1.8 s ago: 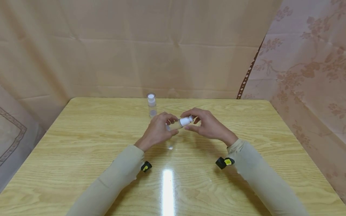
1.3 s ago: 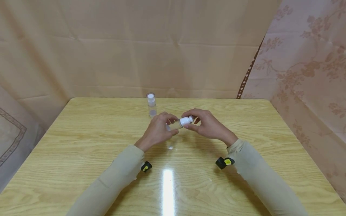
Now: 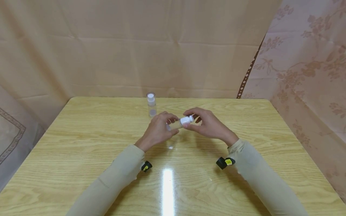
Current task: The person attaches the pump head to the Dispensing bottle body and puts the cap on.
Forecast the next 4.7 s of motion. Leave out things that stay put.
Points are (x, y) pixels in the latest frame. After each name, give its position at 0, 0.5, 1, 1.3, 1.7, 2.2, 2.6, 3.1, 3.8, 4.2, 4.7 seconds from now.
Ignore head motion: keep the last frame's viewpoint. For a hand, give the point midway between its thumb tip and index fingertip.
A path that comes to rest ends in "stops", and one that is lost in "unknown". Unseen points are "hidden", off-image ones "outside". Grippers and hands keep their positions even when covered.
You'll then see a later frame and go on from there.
right hand: (184, 121) (184, 122) (185, 123) (185, 123) (184, 122) (185, 122) (192, 122) (199, 121) (201, 124) (200, 122) (199, 119)

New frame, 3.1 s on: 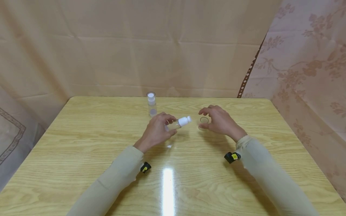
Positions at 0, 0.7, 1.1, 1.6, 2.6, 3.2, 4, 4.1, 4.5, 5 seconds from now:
clear plastic cap: (204, 123) (203, 123) (202, 123) (200, 119) (197, 116) (197, 117) (195, 117) (194, 117) (192, 118) (190, 119)
right hand: (200, 120) (201, 123) (201, 122) (200, 118) (201, 116) (201, 117) (198, 117) (198, 117) (195, 118) (192, 120)

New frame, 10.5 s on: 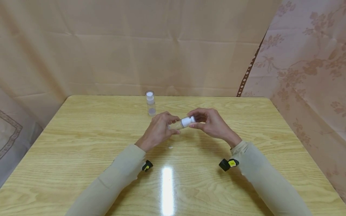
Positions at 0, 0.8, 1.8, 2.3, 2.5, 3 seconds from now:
white pump head: (188, 121) (187, 123) (184, 120) (179, 113) (178, 112) (176, 108)
clear plastic cap: (189, 121) (188, 122) (185, 119) (180, 112) (179, 111) (177, 107)
left hand: (181, 127) (180, 128) (178, 127) (176, 122) (176, 122) (177, 117)

